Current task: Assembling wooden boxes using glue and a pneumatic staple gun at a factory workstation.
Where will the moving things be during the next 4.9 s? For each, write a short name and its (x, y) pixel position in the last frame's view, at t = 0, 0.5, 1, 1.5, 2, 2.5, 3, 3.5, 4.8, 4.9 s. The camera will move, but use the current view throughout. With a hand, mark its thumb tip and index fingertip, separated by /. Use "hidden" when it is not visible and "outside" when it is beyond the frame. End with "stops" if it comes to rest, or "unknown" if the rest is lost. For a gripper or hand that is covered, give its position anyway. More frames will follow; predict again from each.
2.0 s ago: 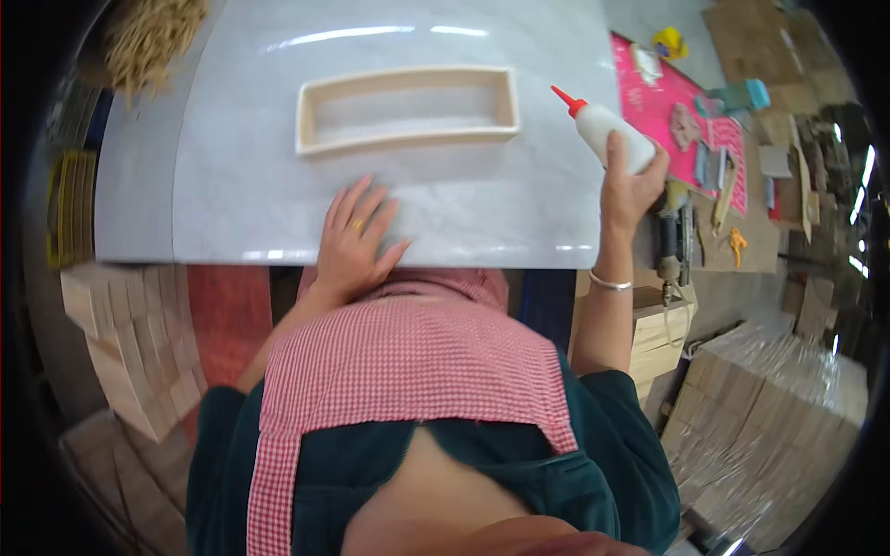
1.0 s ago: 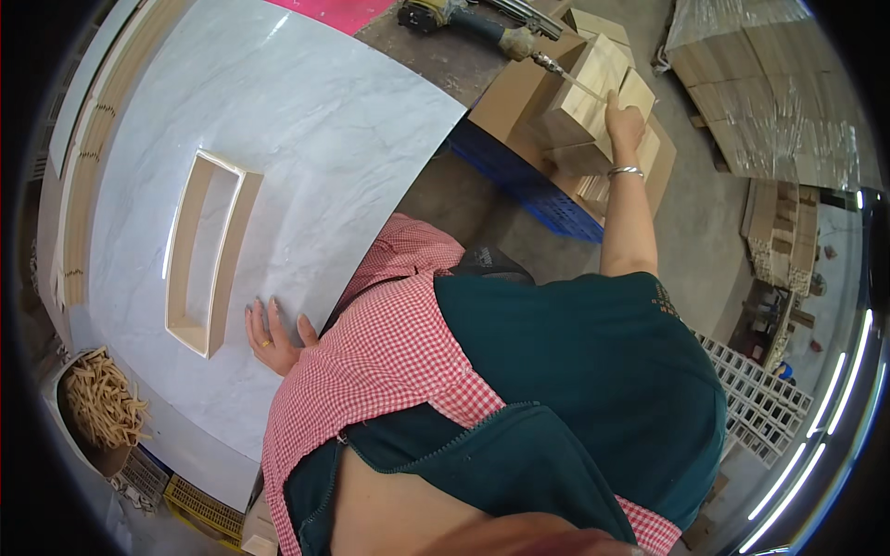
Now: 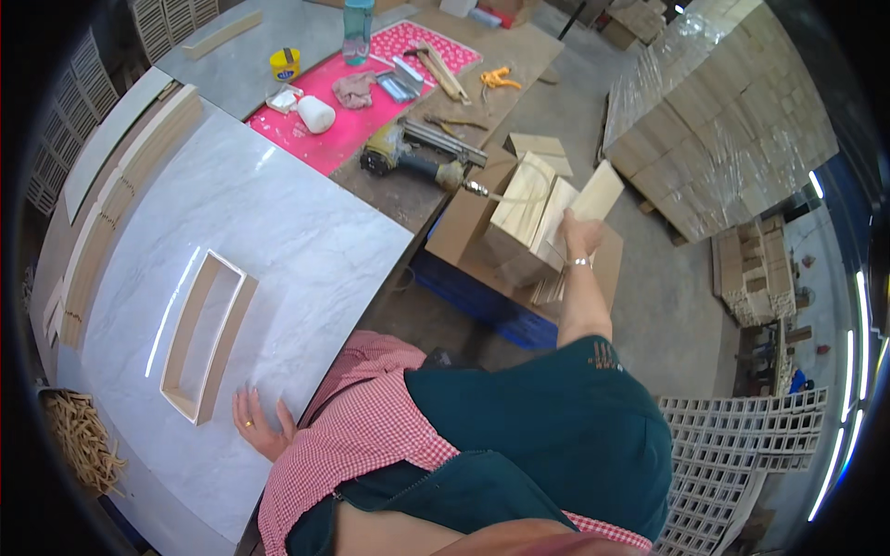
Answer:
rectangular wooden box frame: (206, 336) (206, 336) (214, 344) (237, 338) (235, 347) (237, 338) (234, 340) (249, 366) (237, 380) (239, 380)
flat wooden base panel: (587, 211) (256, 343) (195, 316) (194, 346) (198, 353) (201, 337) (201, 334) (223, 352) (210, 356) (213, 356)
left hand: (277, 403)/(254, 386) (212, 391)/(213, 371) (196, 418)/(185, 412) (208, 413)/(198, 412) (204, 417)/(198, 416) (201, 419)/(196, 420) (203, 423)/(197, 425) (227, 458)/(217, 465) (269, 328)/(238, 318) (269, 328)/(238, 318)
right hand: (563, 212)/(584, 228) (329, 328)/(272, 301) (253, 290)/(197, 271) (239, 291)/(189, 291) (230, 299)/(192, 300) (253, 245)/(246, 236) (263, 264)/(262, 261) (293, 291)/(291, 291) (242, 282)/(238, 275) (244, 282)/(238, 274)

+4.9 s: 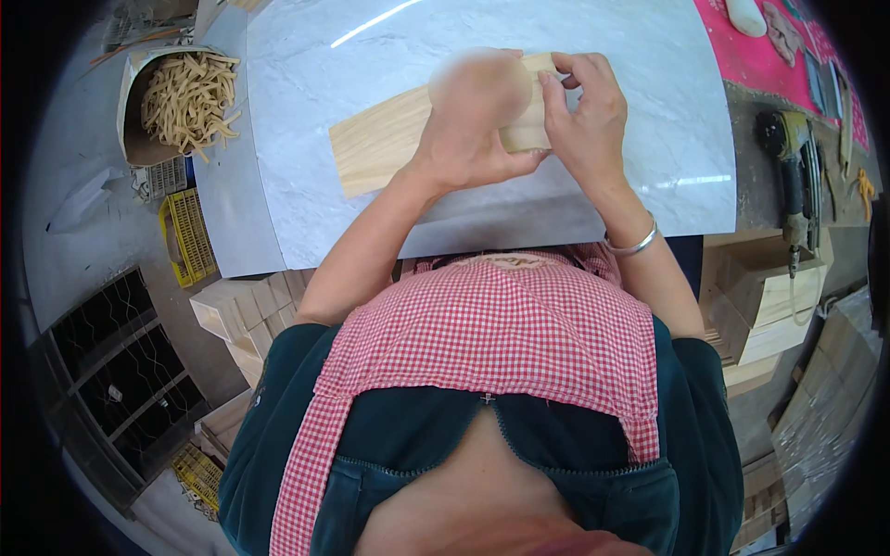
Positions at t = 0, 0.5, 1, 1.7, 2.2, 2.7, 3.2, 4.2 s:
pneumatic staple gun: (791, 164) (791, 164) (791, 164) (780, 149) (789, 141) (764, 95) (768, 121) (762, 150)
left hand: (534, 145)/(511, 109) (534, 146)/(511, 105) (532, 146)/(507, 105) (530, 117)/(505, 79) (544, 110)/(517, 73) (543, 114)/(518, 72) (544, 112)/(518, 67) (531, 121)/(500, 88)
right hand: (550, 77)/(550, 63) (581, 149)/(578, 137) (577, 146)/(574, 145) (766, 142)/(789, 126) (795, 152)/(815, 150) (751, 124)/(775, 121) (767, 140)/(788, 141) (575, 108)/(576, 111)

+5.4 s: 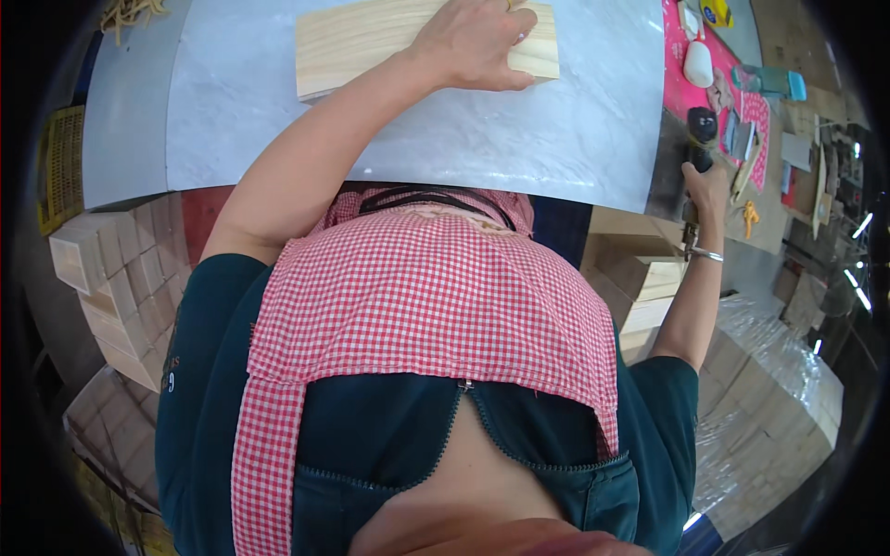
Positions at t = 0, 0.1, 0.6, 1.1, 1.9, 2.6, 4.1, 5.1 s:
rectangular wooden box frame: (421, 69) (421, 71) (423, 74) (425, 71) (422, 63) (424, 65) (460, 57) (424, 51)
flat wooden base panel: (421, 42) (415, 43) (404, 47) (405, 43) (399, 33) (403, 37) (395, 29) (361, 33)
pneumatic staple gun: (699, 145) (707, 143) (648, 120) (648, 112) (645, 85) (641, 36) (620, 83) (511, 82)
left hand: (527, 81)/(504, 47) (526, 79)/(505, 44) (535, 81)/(518, 47) (529, 73)/(518, 39) (530, 65)/(521, 28) (526, 72)/(525, 38) (413, 84)/(409, 53) (399, 95)/(388, 49)
right hand: (690, 170)/(696, 175) (693, 166)/(698, 172) (621, 148)/(630, 150) (615, 131)/(626, 144) (619, 91)/(631, 106) (618, 45)/(634, 62) (589, 116)/(606, 123) (470, 141)/(495, 108)

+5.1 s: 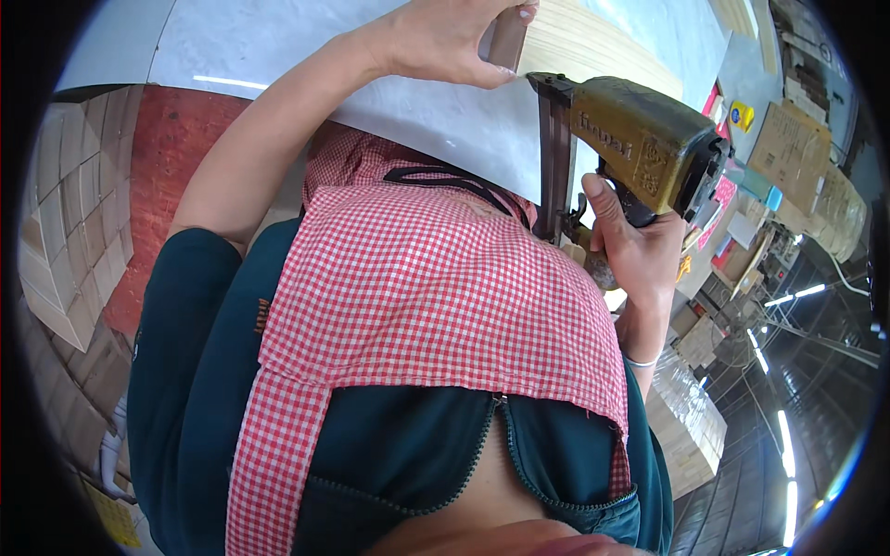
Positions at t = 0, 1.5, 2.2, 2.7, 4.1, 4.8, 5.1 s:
rectangular wooden box frame: (556, 63) (544, 44) (544, 44) (586, 75) outside hidden hidden
flat wooden base panel: (591, 53) (603, 31) (603, 31) (621, 61) outside hidden hidden
pneumatic staple gun: (629, 150) (666, 51) (709, 106) (700, 104) hidden hidden hidden
left hand: (506, 86)/(511, 30) (483, 68)/outside (543, 60)/(541, 4) (553, 78)/(581, 52) (247, 3)/outside unknown
right hand: (584, 186)/(604, 161) (632, 72)/(648, 78) (692, 110)/(696, 130) (686, 114)/(690, 138) (658, 212)/(669, 212) (694, 157)/(702, 154) (685, 156)/(690, 157)

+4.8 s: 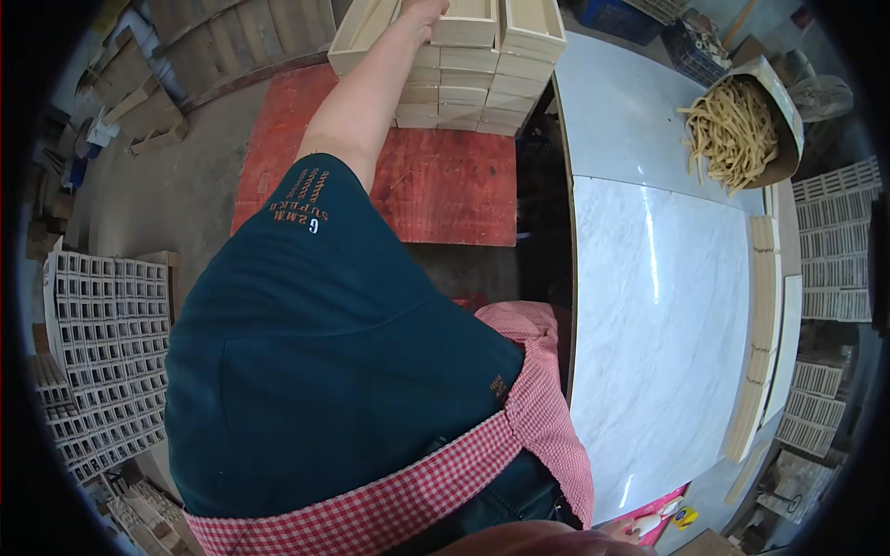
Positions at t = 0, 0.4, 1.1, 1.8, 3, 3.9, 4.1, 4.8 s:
rectangular wooden box frame: (466, 19) (482, 34) hidden hidden hidden hidden hidden hidden
bundle of grooved wooden strips: (758, 341) (758, 341) (758, 341) (756, 335) (682, 388) (658, 391) (672, 386) (651, 410)
left hand: (420, 7)/outside (403, 17)/(400, 11) (623, 224)/(616, 226) (672, 287)/(664, 286) (678, 331)/(665, 325) (646, 271)/(668, 269) (654, 274)/(678, 271) (618, 272)/(650, 272)
right hand: (633, 523)/(639, 526) (631, 517)/(632, 521) (719, 437)/(736, 435) (741, 403)/(756, 390) (646, 452)/(671, 447) (621, 480)/(643, 470) (626, 478)/(649, 470) (590, 491)/(617, 485)

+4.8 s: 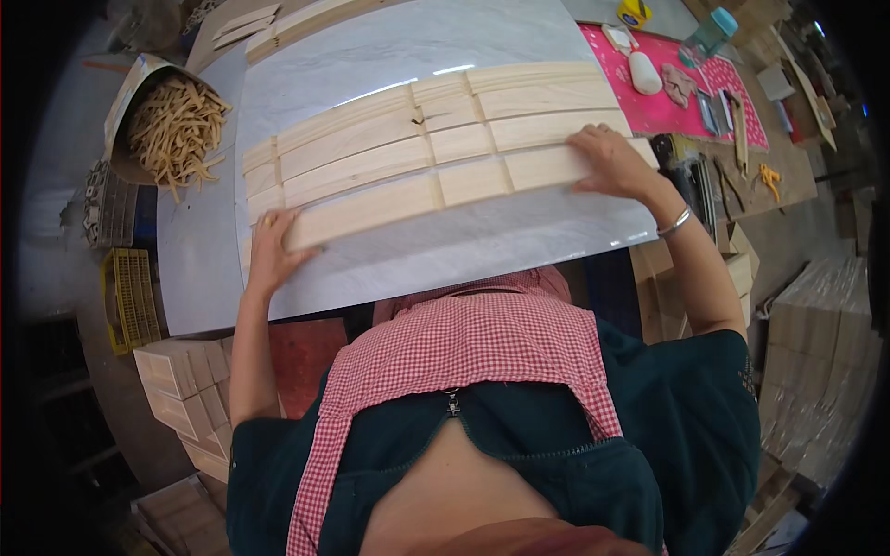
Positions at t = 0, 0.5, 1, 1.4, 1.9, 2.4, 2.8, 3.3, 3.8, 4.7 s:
pneumatic staple gun: (684, 181) (684, 181) (684, 173) (694, 164) stops
bundle of grooved wooden strips: (442, 153) (449, 169) (437, 159) (444, 153) (440, 158) (433, 163) (434, 164) (432, 193) stops
grooved wooden strip with dark knot: (428, 117) (428, 117) (428, 117) (428, 117) (428, 117) (415, 111) (414, 113) (413, 107) (409, 142) (394, 144)
left hand: (310, 243)/(299, 206) (318, 279)/(303, 248) (315, 257)/(299, 232) (302, 253)/(284, 229) (275, 237)/(253, 232) (261, 177)/(240, 179) (260, 168)/(242, 171) (256, 176)/(245, 157) (248, 213)/(247, 193) (246, 213)/(236, 200)
right hand: (584, 180)/(573, 143) (582, 222)/(584, 187) (668, 178)/(681, 167) (677, 162)/(689, 158) (639, 165)/(639, 163) (631, 116)/(646, 125) (604, 93)/(621, 96) (637, 94)/(636, 86) (640, 136)/(638, 114) (635, 126)/(639, 115)

